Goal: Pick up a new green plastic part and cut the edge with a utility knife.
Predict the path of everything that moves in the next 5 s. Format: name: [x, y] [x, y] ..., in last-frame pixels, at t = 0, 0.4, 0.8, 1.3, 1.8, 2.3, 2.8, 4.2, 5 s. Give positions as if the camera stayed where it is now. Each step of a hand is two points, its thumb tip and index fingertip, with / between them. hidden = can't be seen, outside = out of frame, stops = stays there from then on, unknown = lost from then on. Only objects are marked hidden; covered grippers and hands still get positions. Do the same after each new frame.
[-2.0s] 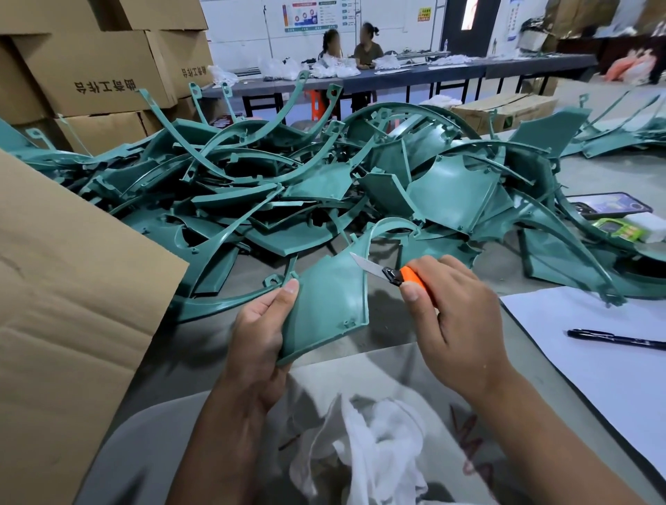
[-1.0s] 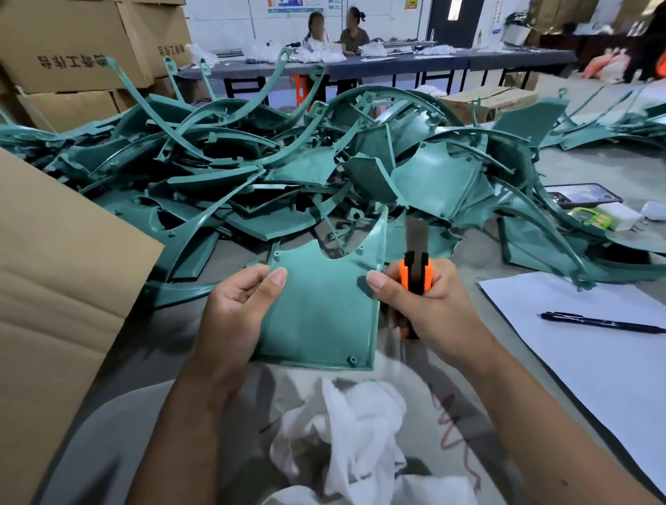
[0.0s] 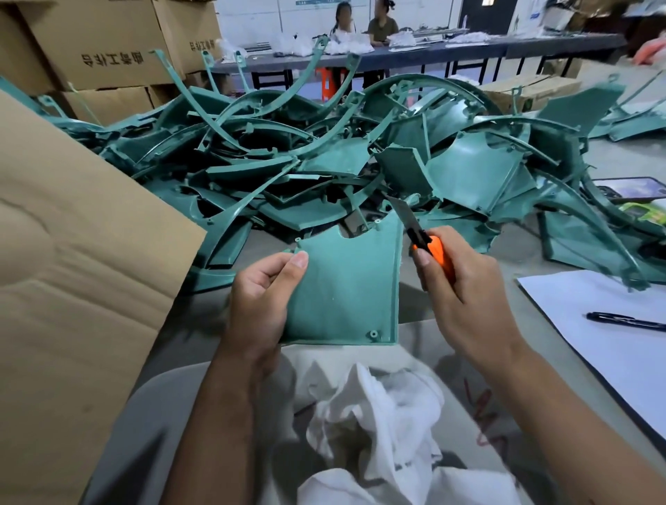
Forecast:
green plastic part with curved arm: [343, 284] [337, 274] [337, 271] [349, 278] [315, 252] [349, 279] [337, 275] [338, 280] [311, 277]
orange utility knife: [433, 252] [431, 258] [426, 267] [438, 250] [393, 293] [433, 253] [418, 264] [456, 243] [466, 248]
left hand: [301, 256]/[316, 269] [293, 252]/[313, 261] [297, 257]/[315, 267] [311, 260]/[333, 267] [283, 252]/[295, 267] [312, 258]/[330, 268] [304, 259]/[317, 267] [318, 263]/[334, 268] [285, 260]/[308, 264]
right hand: [418, 246]/[414, 255] [414, 253]/[415, 266] [406, 263]/[408, 273] [425, 245]/[427, 270] [377, 286]/[387, 300] [419, 249]/[423, 273] [401, 262]/[408, 279] [438, 238]/[446, 266] [448, 243]/[467, 272]

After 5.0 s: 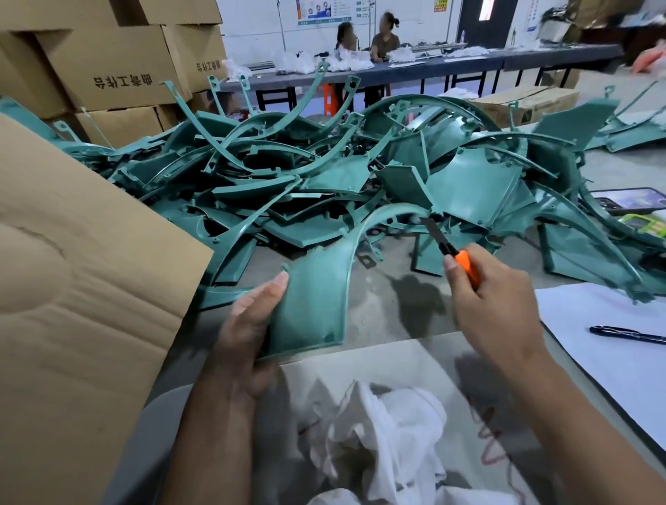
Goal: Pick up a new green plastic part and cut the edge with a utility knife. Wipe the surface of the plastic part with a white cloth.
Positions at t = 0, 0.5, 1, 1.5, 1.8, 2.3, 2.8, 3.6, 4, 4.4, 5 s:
green plastic part with curved arm: [314, 295] [331, 296] [339, 302] [328, 295] [310, 281] [297, 269] [342, 274] [371, 285] [333, 243] [345, 246] [367, 281]
orange utility knife: [464, 266] [503, 327] stops
white cloth: [380, 443] [380, 443] [380, 443] [380, 443] [373, 455] [414, 297] [385, 288] [503, 231] [414, 271] [415, 278] [488, 250]
left hand: [289, 279]/[311, 282] [302, 273]/[299, 278] [317, 286]/[311, 285] [303, 278]/[296, 281] [279, 271]/[272, 285] [274, 268]/[274, 271] [323, 277]/[324, 275] [365, 313]/[358, 282] [340, 273]/[331, 246] [357, 281]/[354, 251] [360, 308]/[356, 276]
right hand: [448, 259]/[468, 288] [397, 415]/[390, 381] [387, 289]/[390, 298] [398, 284]/[437, 317] [390, 470]/[327, 402] [434, 299]/[434, 283] [379, 302]/[388, 293] [496, 234]/[500, 220] [398, 274]/[389, 279] [385, 293]/[397, 297] [470, 239]/[457, 240]

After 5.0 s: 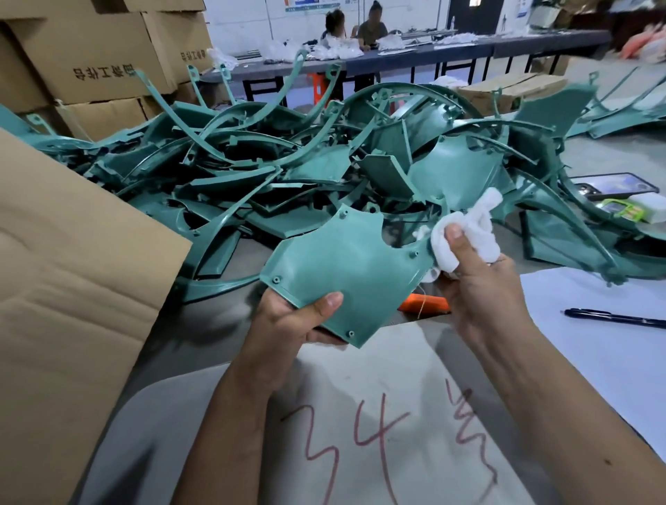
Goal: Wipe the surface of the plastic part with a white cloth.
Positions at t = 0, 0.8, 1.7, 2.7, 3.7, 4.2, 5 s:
green plastic part with curved arm: [346, 271] [312, 242] [320, 242] [316, 277] [381, 267] [362, 285] [318, 271]
white cloth: [465, 237] [377, 302] [406, 271] [481, 251] [452, 242] [457, 246] [393, 264]
left hand: [338, 297]/[335, 266] [309, 273]/[304, 245] [332, 280]/[309, 250] [297, 300]/[305, 264] [298, 247]/[340, 307] [355, 297]/[363, 277] [321, 283]/[328, 267]
right hand: [447, 226]/[435, 228] [360, 302]/[357, 292] [376, 274]/[381, 269] [466, 232]/[457, 238] [426, 233]/[432, 248] [476, 217]/[454, 227] [384, 251]/[389, 296]

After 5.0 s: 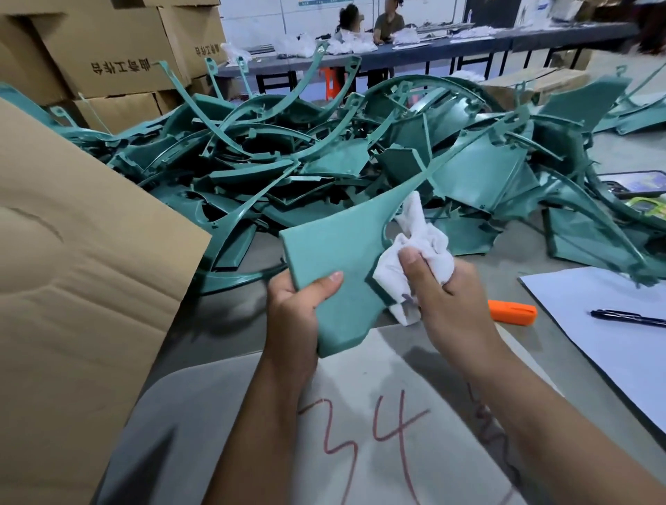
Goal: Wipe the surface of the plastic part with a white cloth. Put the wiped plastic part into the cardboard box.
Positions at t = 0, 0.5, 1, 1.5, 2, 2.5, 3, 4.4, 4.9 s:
green plastic part with curved arm: [338, 266] [322, 249] [286, 245] [336, 288] [333, 253] [353, 225] [349, 243] outside hidden
white cloth: [414, 260] [391, 261] [381, 273] [392, 278] [411, 251] [385, 278] [435, 256] [366, 293] [366, 293]
left hand: [342, 278]/[348, 261] [324, 263]/[311, 246] [284, 256]/[277, 244] [310, 257]/[319, 258] [329, 264]/[320, 249] [338, 261]/[362, 255] [333, 269]/[343, 255] [39, 139]/[39, 129] unknown
right hand: [406, 247]/[411, 293] [386, 257]/[371, 282] [377, 271]/[359, 305] [385, 265]/[411, 306] [410, 244]/[397, 253] [352, 299]/[354, 292] [426, 245]/[409, 262] outside unknown

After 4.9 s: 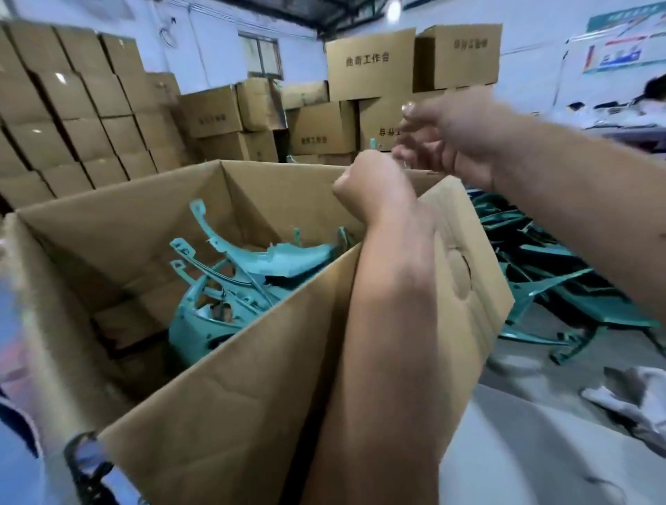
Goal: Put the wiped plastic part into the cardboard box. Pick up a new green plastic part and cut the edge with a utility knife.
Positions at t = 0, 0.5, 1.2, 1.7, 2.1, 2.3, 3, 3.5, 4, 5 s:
green plastic part with curved arm: outside outside outside outside [654, 343] outside outside outside outside outside
left hand: [368, 179]/[374, 167] [575, 300]/[580, 288] outside outside [637, 340]/[639, 331] [660, 350]/[653, 339] outside outside outside [635, 343]/[631, 320]
right hand: [402, 113]/[403, 125] [622, 317]/[612, 326] outside outside outside outside outside outside outside outside

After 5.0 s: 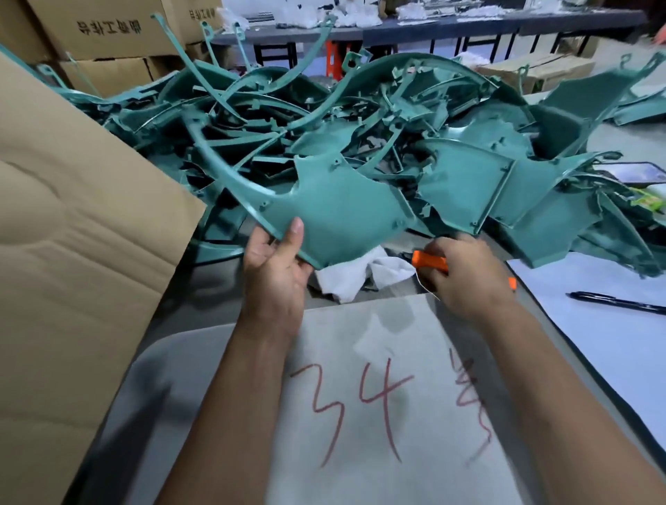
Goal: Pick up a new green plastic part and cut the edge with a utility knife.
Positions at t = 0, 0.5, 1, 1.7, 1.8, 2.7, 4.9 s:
orange utility knife: [437, 262] [396, 251] [391, 242] [396, 252] [379, 266] [395, 252] hidden
green plastic part with curved arm: [338, 211] [311, 262] [314, 265] [326, 275] [325, 275] [329, 291] hidden
left hand: [301, 223]/[296, 200] [267, 221]/[294, 233] [272, 217]/[298, 237] [289, 219]/[311, 248] [289, 219]/[317, 237] [306, 225]/[333, 242] unknown
right hand: [427, 267]/[428, 255] [397, 231]/[405, 265] [377, 239]/[400, 266] [381, 242]/[396, 271] [367, 255]/[384, 281] [385, 240]/[393, 274] unknown

